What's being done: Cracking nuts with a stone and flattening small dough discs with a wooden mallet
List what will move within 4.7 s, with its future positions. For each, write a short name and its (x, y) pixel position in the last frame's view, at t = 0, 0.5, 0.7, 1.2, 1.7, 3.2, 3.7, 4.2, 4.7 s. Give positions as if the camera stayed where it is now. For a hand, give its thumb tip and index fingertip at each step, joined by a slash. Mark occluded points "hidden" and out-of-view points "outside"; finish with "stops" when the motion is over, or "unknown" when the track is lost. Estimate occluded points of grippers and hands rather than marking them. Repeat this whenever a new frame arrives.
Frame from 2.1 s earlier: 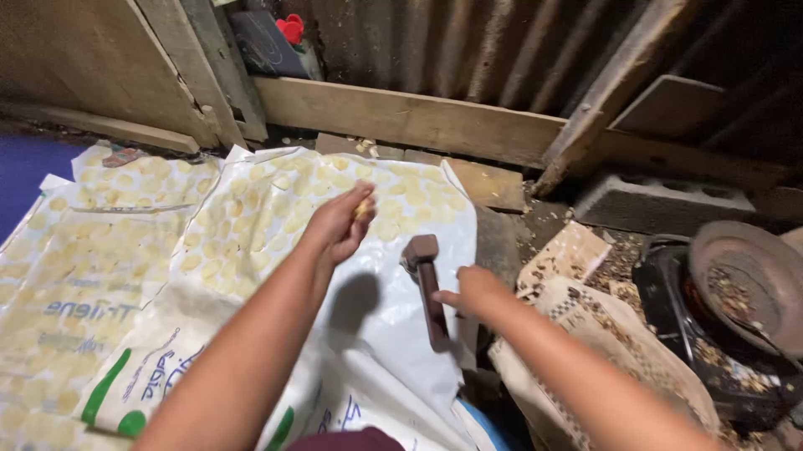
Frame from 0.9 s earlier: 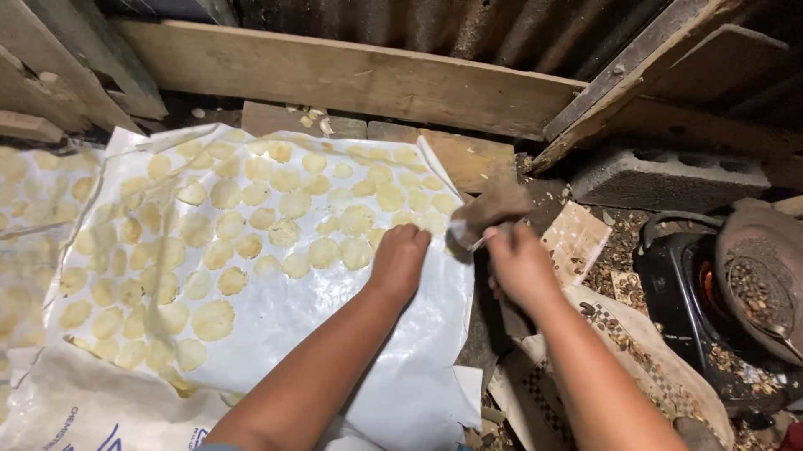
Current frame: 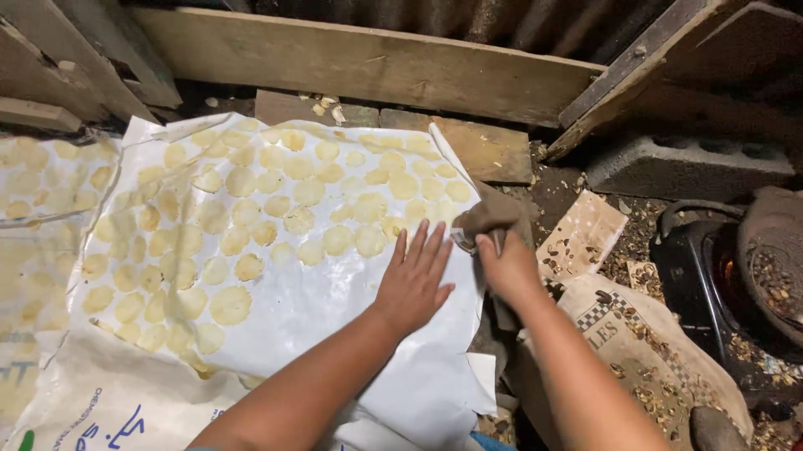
wooden-handled mallet: (489, 228) (475, 218) (522, 190) (461, 223) (448, 238) (431, 247) (423, 234) (473, 226) (427, 251)
left hand: (452, 284)/(448, 241) (424, 239)/(427, 233) (433, 234)/(436, 203) (396, 240)/(390, 236) (410, 242)/(399, 231) (369, 276)/(366, 261) (360, 266)/(366, 255) (414, 253)/(406, 250) (367, 274)/(369, 267)
right hand: (474, 240)/(498, 251) (463, 228)/(484, 232) (494, 205)/(519, 225) (452, 239)/(470, 245) (441, 258)/(465, 256) (423, 270)/(452, 263) (416, 253)/(445, 251) (448, 245)/(470, 263) (423, 274)/(451, 262)

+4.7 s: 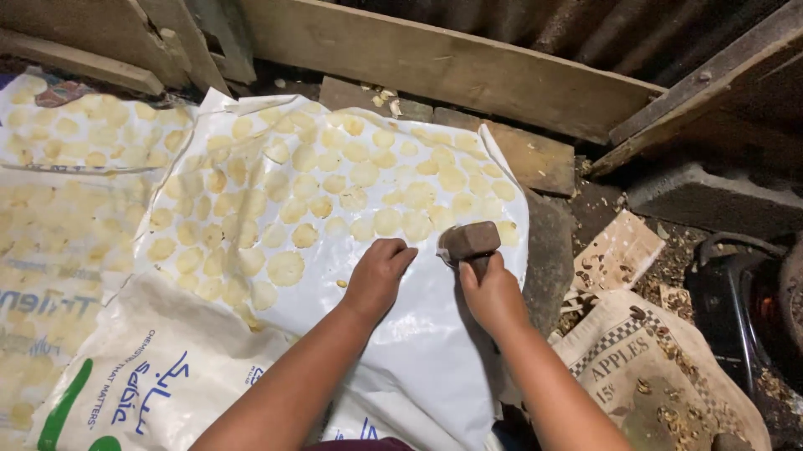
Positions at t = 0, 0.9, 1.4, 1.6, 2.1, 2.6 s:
wooden-handled mallet: (472, 247) (484, 236) (445, 254) (452, 240) (458, 228) (406, 239)
left hand: (414, 260)/(416, 255) (413, 271)/(414, 264) (378, 275)/(369, 259) (361, 285)/(360, 273) (392, 249)/(396, 232) (339, 246)/(304, 222)
right hand: (466, 268)/(491, 261) (476, 255)/(486, 275) (442, 278)/(470, 269) (442, 259)/(464, 264) (443, 249)/(464, 259) (404, 263)/(429, 259)

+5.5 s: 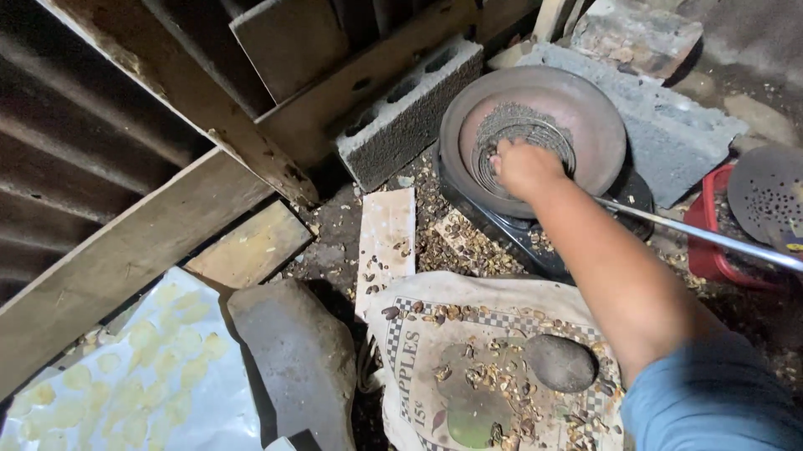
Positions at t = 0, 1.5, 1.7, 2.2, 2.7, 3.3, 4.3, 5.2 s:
round grey stone: (560, 362) (524, 360) (517, 346) (503, 352) (488, 364) (488, 357) (479, 354) (497, 348)
right hand: (495, 161)/(508, 157) (523, 403)/(518, 363) (520, 396)/(509, 353) (501, 387)/(494, 351) (482, 407)/(481, 369) (490, 399)/(476, 363) (468, 385)/(452, 350) (490, 384)/(486, 349)

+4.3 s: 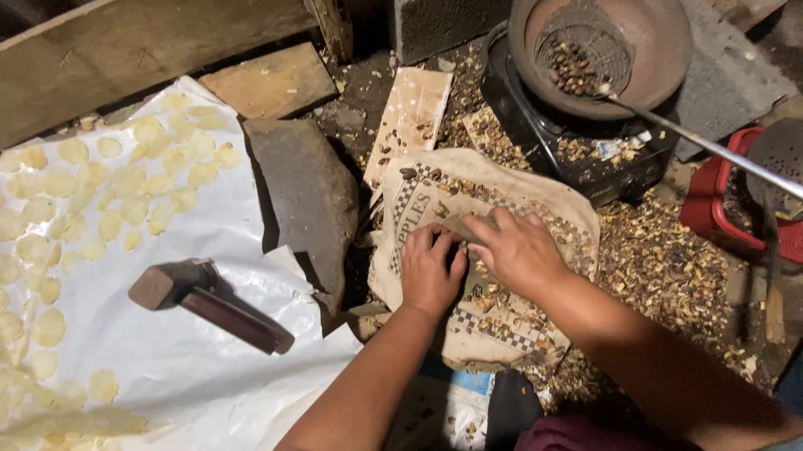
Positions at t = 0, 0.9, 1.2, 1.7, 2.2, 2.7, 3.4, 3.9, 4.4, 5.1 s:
round grey stone: (477, 233) (494, 234) (487, 246) (486, 228) (496, 233) (490, 226) (474, 228) (473, 222) (465, 228) (473, 224)
left hand: (468, 253)/(462, 242) (463, 246)/(460, 235) (466, 245)/(464, 238) (456, 250)/(457, 234) (470, 248)/(463, 236) (452, 247)/(451, 233) (447, 252)/(444, 235) (457, 247)/(446, 234) (448, 249)/(446, 237) (446, 253)/(450, 241)
right hand: (473, 237)/(466, 207) (491, 243)/(495, 217) (488, 250)/(475, 218) (489, 239)/(484, 209) (493, 249)/(491, 219) (488, 238)/(490, 209) (477, 240)/(472, 211) (479, 242)/(475, 213) (467, 243)/(464, 212) (475, 236)/(468, 207)

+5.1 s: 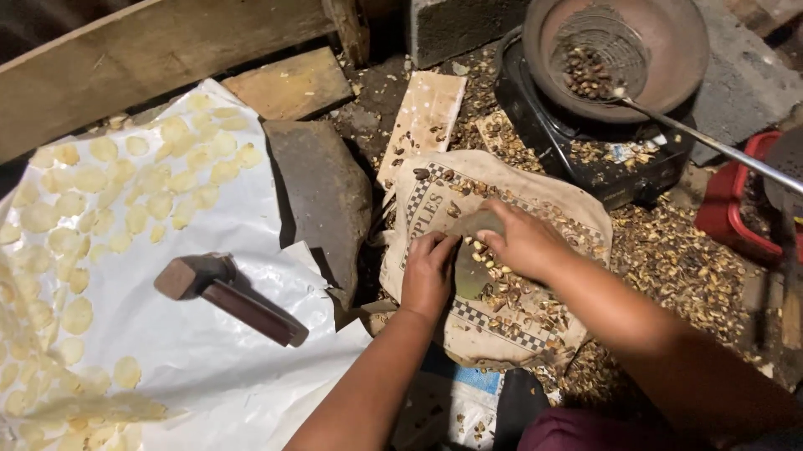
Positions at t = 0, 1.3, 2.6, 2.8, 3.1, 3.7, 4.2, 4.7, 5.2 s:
round grey stone: (483, 225) (471, 234) (467, 224) (464, 227) (470, 233) (524, 211) stops
left hand: (456, 252)/(461, 241) (455, 250)/(445, 233) (455, 256)/(432, 225) (456, 256)/(432, 225) (456, 255)/(431, 224) (456, 260)/(433, 230) (475, 276)/(486, 267) (475, 284)/(469, 280) (463, 275)/(465, 291)
right hand: (485, 237)/(479, 208) (471, 247)/(460, 223) (470, 233)/(467, 207) (462, 237)/(455, 210) (468, 245)/(460, 219) (472, 255)/(479, 247) (530, 261)/(524, 256) (519, 283)/(515, 269) (493, 245)/(487, 242)

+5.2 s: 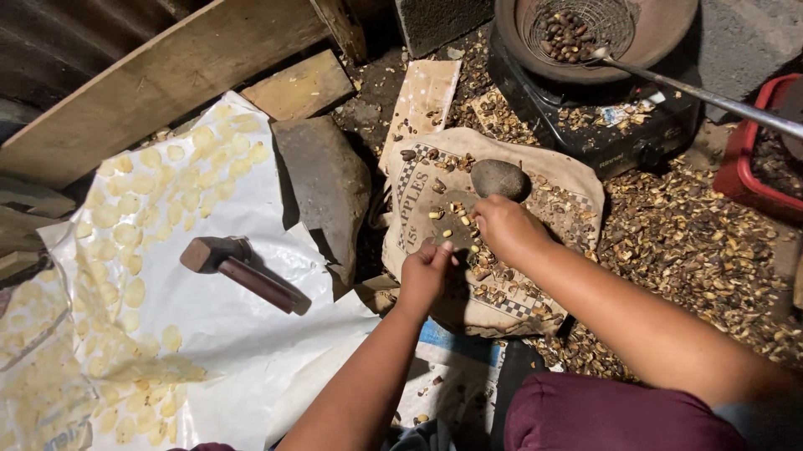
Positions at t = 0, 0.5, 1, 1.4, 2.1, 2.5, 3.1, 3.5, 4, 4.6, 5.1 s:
handful of shelled yellow kernels: hidden hidden (432, 268) (458, 267) (403, 255) hidden hidden hidden hidden (418, 269) (425, 252)
left hand: (448, 248)/(453, 264) (433, 251)/(440, 241) (427, 240)/(440, 252) (480, 263)/(474, 252) (401, 231)/(403, 242) (439, 224)/(437, 217) (438, 234)/(438, 220) (425, 234)/(428, 236) (441, 248)/(439, 246) (414, 240)/(425, 235) (412, 236)/(426, 223)
right hand: (477, 218)/(472, 216) (479, 205)/(483, 209) (488, 248)/(483, 248) (483, 250)/(481, 260) (513, 269)/(501, 259) (489, 228)/(477, 225) (470, 225)/(470, 219) (474, 254)/(469, 250) (463, 243)/(460, 241) (470, 215)/(465, 209) (449, 240)/(440, 237)

